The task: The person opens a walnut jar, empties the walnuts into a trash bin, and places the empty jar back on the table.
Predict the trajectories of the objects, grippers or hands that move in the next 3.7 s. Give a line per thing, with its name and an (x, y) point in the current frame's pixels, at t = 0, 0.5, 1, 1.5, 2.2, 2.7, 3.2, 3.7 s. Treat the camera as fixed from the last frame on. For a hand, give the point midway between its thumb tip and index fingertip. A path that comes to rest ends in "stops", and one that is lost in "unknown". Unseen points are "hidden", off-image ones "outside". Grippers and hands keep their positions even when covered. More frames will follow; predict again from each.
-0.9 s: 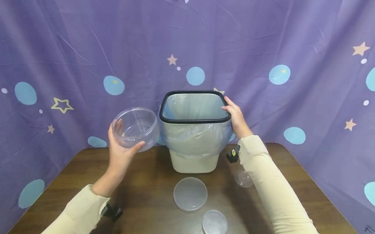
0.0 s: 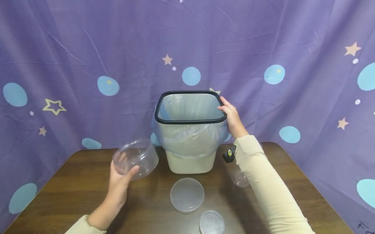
wide clear plastic jar: (137, 159) (141, 171) (143, 178) (146, 180) stops
left hand: (125, 159) (129, 171) (131, 177) (135, 180) (138, 181) (137, 181) (135, 182) (129, 183)

